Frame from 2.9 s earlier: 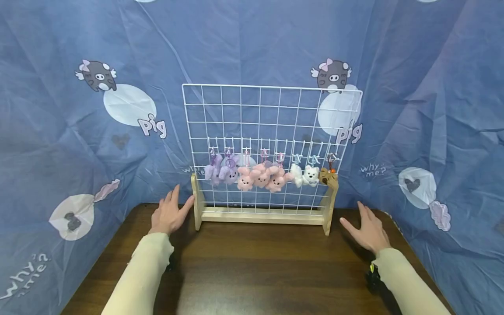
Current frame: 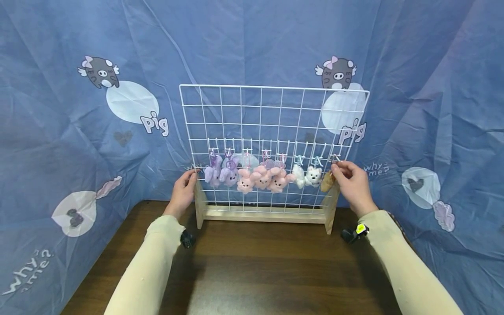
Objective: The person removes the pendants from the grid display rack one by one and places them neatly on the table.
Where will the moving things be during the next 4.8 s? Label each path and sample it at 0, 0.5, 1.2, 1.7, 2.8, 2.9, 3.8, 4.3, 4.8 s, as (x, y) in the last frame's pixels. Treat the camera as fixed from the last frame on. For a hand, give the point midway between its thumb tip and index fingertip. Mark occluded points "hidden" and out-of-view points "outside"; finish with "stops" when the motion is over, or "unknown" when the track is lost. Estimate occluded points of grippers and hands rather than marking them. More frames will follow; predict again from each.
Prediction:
brown capybara plush pendant: (328, 181) (324, 180) (327, 180) (329, 180) (334, 187) (334, 189) (322, 207) (320, 216) (316, 228)
right hand: (326, 164) (323, 167) (324, 169) (321, 171) (328, 173) (327, 174) (314, 192) (311, 201) (307, 212)

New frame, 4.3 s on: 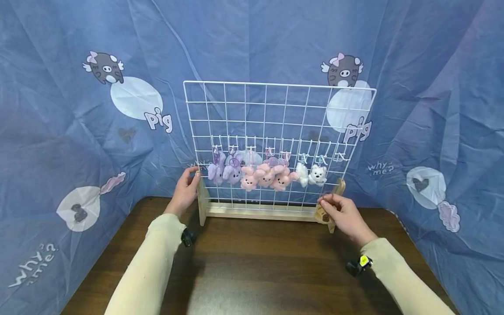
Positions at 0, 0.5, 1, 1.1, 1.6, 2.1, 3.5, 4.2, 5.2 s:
brown capybara plush pendant: (323, 215) (319, 227) (316, 240) (315, 241) (315, 248) (316, 251) stops
right hand: (314, 199) (310, 211) (306, 225) (306, 226) (304, 233) (305, 235) (307, 236) (312, 217) (321, 180)

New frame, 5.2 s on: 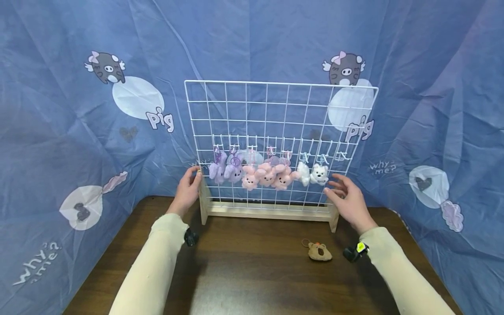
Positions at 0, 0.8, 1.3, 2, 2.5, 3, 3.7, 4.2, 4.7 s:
right hand: (322, 180) (318, 174) (315, 173) (312, 170) (312, 171) (311, 174) (314, 174) stops

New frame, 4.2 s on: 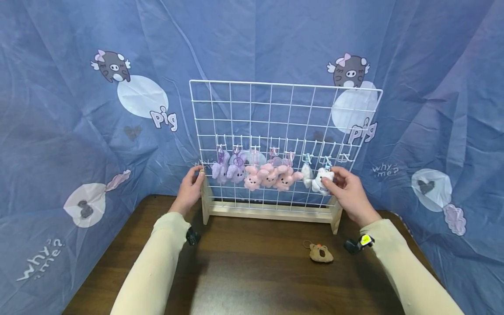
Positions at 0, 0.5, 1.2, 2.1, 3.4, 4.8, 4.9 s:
white bear plush pendant: (322, 180) (324, 183) (322, 188) (306, 199) (293, 220) (291, 242) (291, 243)
right hand: (317, 174) (318, 177) (317, 180) (302, 192) (292, 212) (288, 233) (287, 233)

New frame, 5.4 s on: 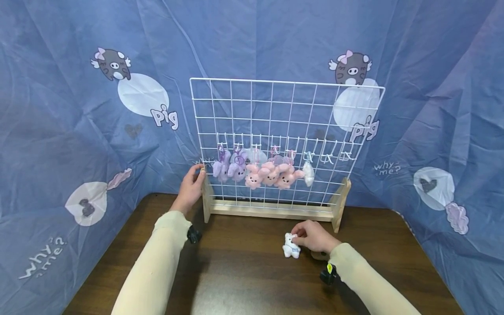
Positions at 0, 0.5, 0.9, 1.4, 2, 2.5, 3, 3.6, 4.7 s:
right hand: (287, 234) (288, 232) (290, 224) (299, 201) (307, 177) (304, 174) (305, 174) (307, 171) (304, 174)

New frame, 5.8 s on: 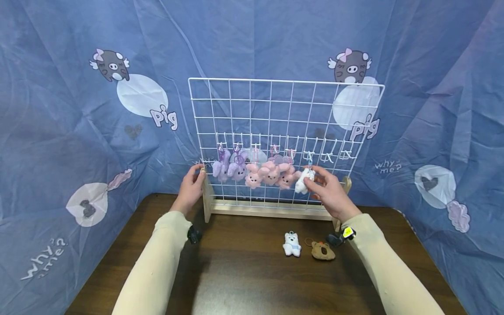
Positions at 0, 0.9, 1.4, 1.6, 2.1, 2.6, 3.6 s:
white bear plush pendant: (304, 181) (303, 183) (295, 192) (290, 196) (282, 204) (275, 213) (272, 226)
right hand: (299, 172) (298, 177) (290, 185) (286, 189) (279, 197) (272, 207) (267, 218)

